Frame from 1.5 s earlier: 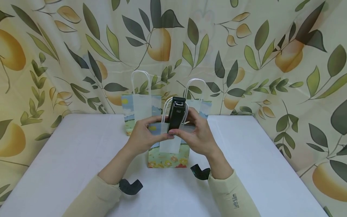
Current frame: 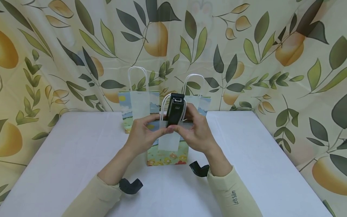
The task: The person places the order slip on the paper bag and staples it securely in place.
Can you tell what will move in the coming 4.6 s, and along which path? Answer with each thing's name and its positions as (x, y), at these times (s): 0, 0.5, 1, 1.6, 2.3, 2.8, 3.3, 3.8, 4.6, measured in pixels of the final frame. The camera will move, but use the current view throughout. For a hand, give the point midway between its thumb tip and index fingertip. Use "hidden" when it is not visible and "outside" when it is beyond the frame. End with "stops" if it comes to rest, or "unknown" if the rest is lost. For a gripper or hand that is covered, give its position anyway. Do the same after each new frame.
black stapler: (175, 110) (176, 110) (184, 110) (201, 103) (212, 100) (221, 104) (229, 106) (224, 113) (214, 123)
right hand: (179, 117) (179, 118) (187, 113) (203, 104) (217, 98) (228, 102) (234, 102) (229, 109) (223, 119)

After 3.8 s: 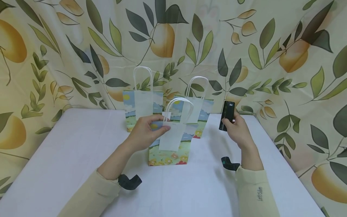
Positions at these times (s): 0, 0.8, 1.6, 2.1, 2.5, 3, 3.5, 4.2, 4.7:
black stapler: (227, 116) (217, 125) (217, 131) stops
left hand: (176, 127) (176, 126) (176, 124) (175, 118) (175, 123) (174, 128) (176, 133) (166, 152) (160, 146)
right hand: (232, 112) (225, 122) (224, 127) (223, 128) (224, 119) (214, 125) (197, 137) (187, 151) (186, 147)

